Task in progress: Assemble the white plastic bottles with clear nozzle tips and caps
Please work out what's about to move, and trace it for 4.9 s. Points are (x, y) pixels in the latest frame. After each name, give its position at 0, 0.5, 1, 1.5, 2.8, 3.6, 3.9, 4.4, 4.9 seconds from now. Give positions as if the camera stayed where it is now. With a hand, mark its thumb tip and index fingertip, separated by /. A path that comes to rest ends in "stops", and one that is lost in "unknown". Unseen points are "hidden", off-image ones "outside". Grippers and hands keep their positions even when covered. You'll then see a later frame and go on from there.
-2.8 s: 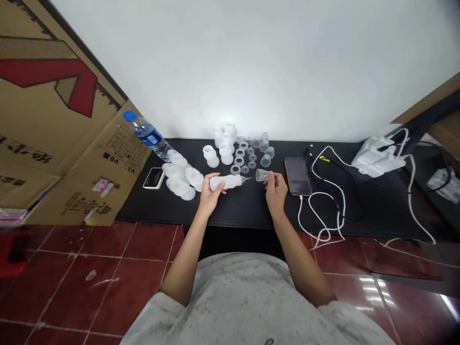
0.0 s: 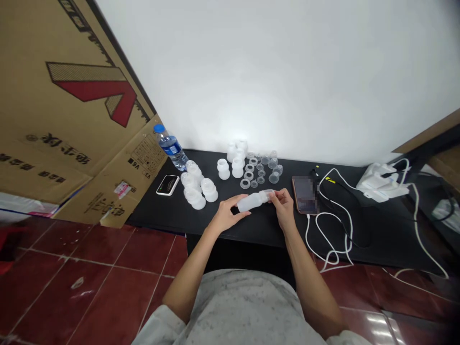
white plastic bottle with nozzle: (249, 202) (252, 202) (235, 187) (223, 187) stops
clear plastic cap: (266, 196) (267, 195) (235, 180) (219, 181) stops
translucent screw collar: (244, 184) (244, 184) hidden hidden (246, 194) (241, 191) (242, 192) stops
clear nozzle tip: (254, 184) (254, 184) (254, 184) (254, 184) (254, 184) (257, 190) (257, 190) (254, 190) (252, 194)
left hand: (250, 213)/(249, 196) (251, 214)/(247, 196) (251, 217)/(243, 222) (247, 218)/(244, 222) (247, 200)/(251, 197) (244, 193)/(243, 194) (241, 192)/(241, 195) (243, 193)/(242, 195) (246, 197)/(242, 195)
right hand: (270, 193)/(276, 198) (257, 202)/(257, 193) (232, 188)/(237, 185) (218, 191)/(220, 182) (259, 189)/(256, 182) (259, 185)/(260, 187) (256, 189)/(260, 189) (254, 193)/(254, 188) (250, 197)/(252, 190)

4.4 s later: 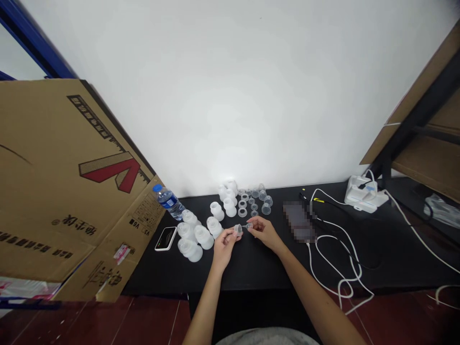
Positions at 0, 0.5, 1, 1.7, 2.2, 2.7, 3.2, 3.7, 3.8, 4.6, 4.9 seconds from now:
translucent screw collar: (238, 229) (240, 231) (243, 232) (246, 236) (245, 236) (246, 236) (245, 235) (246, 232) (246, 232) (246, 236) (245, 238)
clear nozzle tip: (248, 226) (247, 230) (245, 232) (244, 237) stops
left hand: (236, 232)/(237, 234) (241, 235)/(238, 233) (244, 239)/(239, 233) (248, 243)/(242, 237) (246, 241)/(242, 234) (247, 241)/(245, 232) (247, 241)/(242, 233) (243, 237)/(242, 231) stops
right hand: (247, 229)/(248, 224) (245, 234)/(246, 227) (245, 236)/(244, 228) (245, 244)/(243, 233) (245, 245)/(241, 222) (245, 248)/(241, 227) (244, 245)/(240, 230) (245, 239)/(241, 227) (245, 239)/(241, 228) (244, 244)/(245, 234) (244, 244)/(243, 235)

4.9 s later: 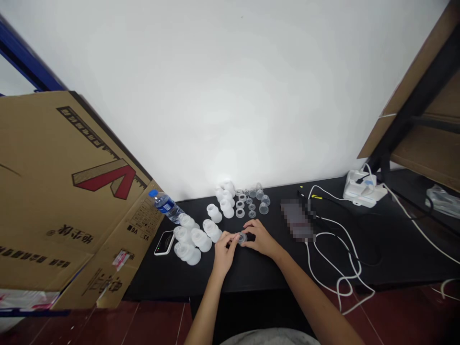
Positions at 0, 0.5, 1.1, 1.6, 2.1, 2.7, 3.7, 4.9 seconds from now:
white plastic bottle: (227, 208) (227, 208) (227, 208) (227, 208) (239, 222) (243, 228) (241, 235) (241, 237)
translucent screw collar: (242, 239) (242, 235) (242, 236) (239, 236) (237, 236) (256, 236) (257, 231) (257, 238)
clear nozzle tip: (241, 238) (242, 234) (242, 234) (238, 234) (237, 235) (261, 238) (264, 231) (263, 239)
left hand: (238, 236)/(241, 236) (239, 236)/(240, 232) (243, 240)/(243, 229) (241, 239)/(243, 229) (239, 240)/(235, 229) (249, 249)/(250, 235) (242, 240)/(235, 227) (241, 240)/(235, 226)
right hand: (242, 245)/(241, 235) (248, 230)/(247, 217) (257, 220)/(256, 207) (233, 212)/(225, 202) (248, 217)/(248, 221) (252, 244)/(254, 234) (256, 238)/(260, 228) (261, 231)/(263, 248)

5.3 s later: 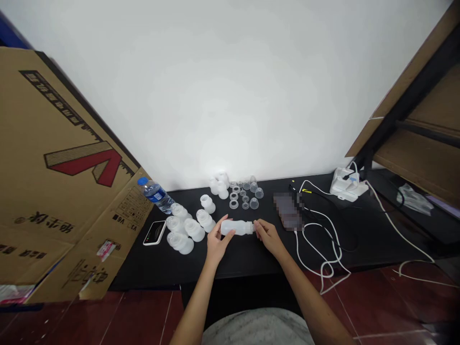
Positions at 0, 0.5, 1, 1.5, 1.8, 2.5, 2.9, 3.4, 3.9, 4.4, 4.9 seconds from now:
translucent screw collar: (249, 228) (249, 228) (250, 228) (250, 228) (249, 227) (250, 231) (246, 224) (243, 221) (243, 218) hidden hidden
clear nozzle tip: (255, 228) (255, 228) (255, 228) (255, 228) (255, 227) (255, 231) (253, 223) (250, 219) (249, 215) hidden hidden
clear plastic cap: (254, 203) (254, 203) (254, 203) (254, 203) (254, 203) (254, 203) (254, 203) (257, 210) (261, 207) (249, 214) (249, 214)
right hand: (255, 221)/(257, 235) (256, 222)/(258, 239) (256, 220)/(258, 237) (255, 221)/(259, 236) (247, 235)/(249, 220) (248, 231)/(250, 237) (261, 210)/(257, 205) (256, 209)/(253, 206) (268, 201)/(266, 208) (255, 210)/(253, 209) (255, 210)/(253, 207)

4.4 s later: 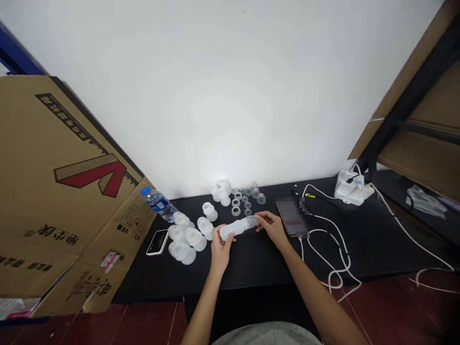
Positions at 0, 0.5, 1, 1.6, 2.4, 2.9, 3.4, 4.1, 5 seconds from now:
white plastic bottle: (232, 229) (237, 235) (236, 235) (240, 235) (244, 239) (230, 242) (212, 244) stops
clear plastic cap: (251, 221) (251, 221) (249, 222) (251, 224) (253, 227) (229, 235) (207, 238) stops
translucent screw collar: (236, 211) (236, 211) (236, 211) (236, 211) (236, 211) (236, 211) (236, 211) (236, 211) (230, 225)
clear nozzle tip: (248, 212) (248, 212) (248, 212) (248, 212) (248, 212) (248, 212) (248, 212) (248, 213) (242, 222)
left hand: (232, 232)/(225, 226) (242, 239)/(237, 231) (240, 239)/(237, 233) (242, 241)/(240, 230) (245, 244)/(243, 232) (234, 246)/(230, 240) (219, 248)/(214, 250) (240, 256)/(242, 244) (237, 228)/(238, 224)
right hand: (256, 216)/(255, 216) (257, 217)/(255, 214) (256, 216)/(253, 218) (255, 218)/(255, 218) (254, 217)/(251, 221) (257, 218)/(247, 222) (244, 224)/(239, 214) (250, 215)/(248, 209) (242, 226)/(243, 222)

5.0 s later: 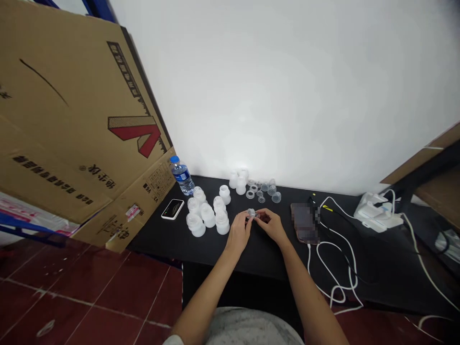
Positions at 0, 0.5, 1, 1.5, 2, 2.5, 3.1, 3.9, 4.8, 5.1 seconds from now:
translucent screw collar: (251, 213) (248, 212) (250, 216) (252, 216) (253, 219) (245, 218) (242, 226) (245, 218) (246, 208) (246, 210)
clear nozzle tip: (256, 215) (254, 214) (253, 215) (254, 216) (253, 215) (248, 213) (249, 213) (249, 213) (239, 205) (238, 207)
white plastic bottle: (225, 195) (225, 195) (225, 195) (225, 195) (225, 195) (225, 195) (225, 195) (273, 211) (254, 215) (253, 218)
left hand: (251, 218)/(252, 215) (252, 218)/(251, 215) (251, 220)/(254, 215) (251, 222)/(256, 217) (253, 225)/(259, 220) (246, 220)/(250, 216) (250, 226)/(255, 219) (252, 223)/(253, 216) (245, 215)/(246, 207) (244, 213)/(246, 210)
right hand: (255, 218)/(256, 215) (254, 218)/(255, 209) (255, 218)/(253, 214) (256, 218)/(254, 217) (258, 219)/(257, 218) (252, 224)/(247, 213) (235, 197)/(228, 186) (271, 202)/(274, 196) (251, 220)/(249, 207) (249, 224)/(250, 210)

